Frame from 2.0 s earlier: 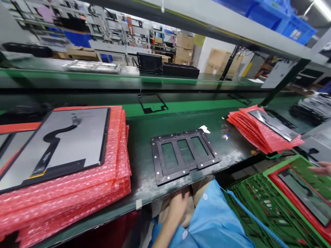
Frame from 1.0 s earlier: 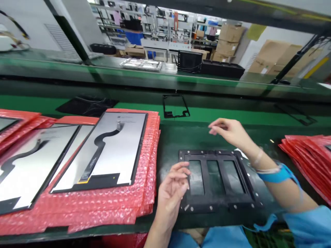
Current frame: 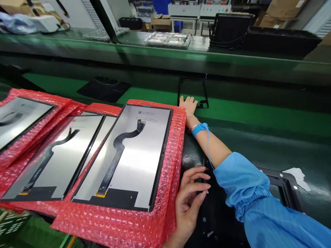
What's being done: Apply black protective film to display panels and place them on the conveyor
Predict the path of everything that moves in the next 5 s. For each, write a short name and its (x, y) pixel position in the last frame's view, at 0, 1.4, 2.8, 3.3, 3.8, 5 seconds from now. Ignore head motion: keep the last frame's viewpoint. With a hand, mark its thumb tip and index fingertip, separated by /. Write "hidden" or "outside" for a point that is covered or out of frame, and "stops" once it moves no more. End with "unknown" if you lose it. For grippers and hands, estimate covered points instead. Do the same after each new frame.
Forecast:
thin black plastic bezel: (193, 93) (300, 225) (259, 205) (251, 195) stops
display panel with ribbon cable: (128, 155) (128, 155) (138, 146) (193, 176) (272, 219) outside
left hand: (205, 194)/(210, 190) outside (133, 143)/(105, 142) unknown
right hand: (183, 103)/(183, 98) outside/(315, 230) outside/(287, 231) (286, 246)/(284, 222) outside outside

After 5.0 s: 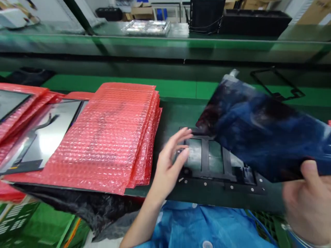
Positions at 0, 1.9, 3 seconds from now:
display panel with ribbon cable: (264, 131) (219, 159) (217, 155)
left hand: (189, 153)/(188, 131) (185, 163)/(189, 153) (230, 156)/(228, 142)
right hand: (295, 158)/(296, 156) (248, 150)/(258, 161) (250, 133)/(257, 148)

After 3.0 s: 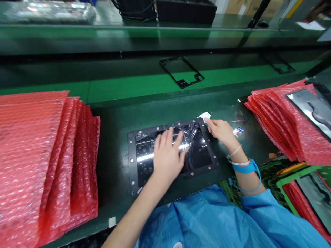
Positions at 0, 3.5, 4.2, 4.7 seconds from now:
display panel with ribbon cable: (173, 153) outside stops
display panel with ribbon cable: hidden hidden (133, 169) (192, 147)
right hand: (204, 120)/(211, 132) (203, 168)/(193, 166) (172, 180)/(140, 192) (211, 145)/(215, 141)

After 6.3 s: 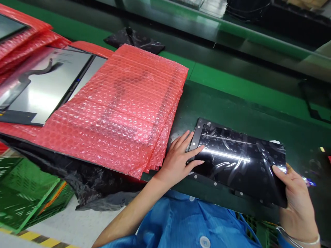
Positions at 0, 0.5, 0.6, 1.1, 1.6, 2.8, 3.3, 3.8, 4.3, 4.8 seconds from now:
display panel with ribbon cable: (240, 163) (236, 162) (235, 160) (223, 155) (221, 154) (226, 138) (254, 141) (246, 164) (243, 166) (235, 170)
left hand: (200, 161)/(204, 148) (200, 156)/(203, 148) (199, 155)/(202, 147) (262, 201)/(261, 178) (265, 181)/(260, 165) (210, 107)/(198, 110) unknown
right hand: (268, 173)/(272, 164) (269, 160)/(269, 173) (268, 158)/(269, 170) (257, 143)/(270, 155) (263, 141)/(270, 155) (328, 157)/(287, 161) outside/(300, 162) outside outside outside/(329, 169)

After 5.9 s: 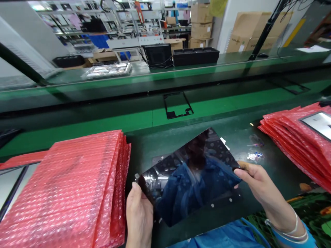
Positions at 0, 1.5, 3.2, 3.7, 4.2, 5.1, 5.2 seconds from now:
thin black plastic bezel: (178, 105) (157, 109) (196, 187) stops
display panel with ribbon cable: (189, 176) (44, 155) stops
display panel with ribbon cable: hidden hidden (63, 202) (68, 200) (54, 203) (211, 167) (216, 139)
pink bubble wrap sheet: (70, 187) (70, 187) hidden outside hidden hidden hidden
left hand: (142, 185)/(146, 183) (152, 162)/(144, 154) unknown
right hand: (234, 168)/(233, 178) (142, 121)/(142, 117) (214, 168)/(207, 160) (224, 156)/(219, 140) (225, 155)/(218, 144) (232, 190)/(225, 197) (244, 175)/(248, 170)

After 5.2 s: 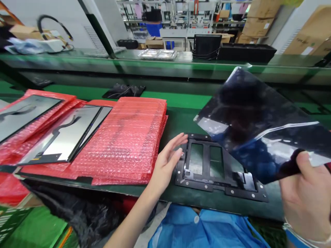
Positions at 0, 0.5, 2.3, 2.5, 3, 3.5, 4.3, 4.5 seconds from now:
display panel with ribbon cable: (261, 124) (234, 169) (215, 160) (214, 163) (207, 161) (211, 161) (228, 150) (230, 150)
left hand: (182, 151)/(183, 135) (189, 164)/(185, 146) (190, 162)/(193, 155) (235, 188)/(236, 171) (253, 194)/(253, 182) (224, 141)/(217, 129) (192, 131)/(179, 134) (190, 131)/(178, 136)
right hand: (298, 156)/(301, 156) (251, 166)/(254, 156) unknown

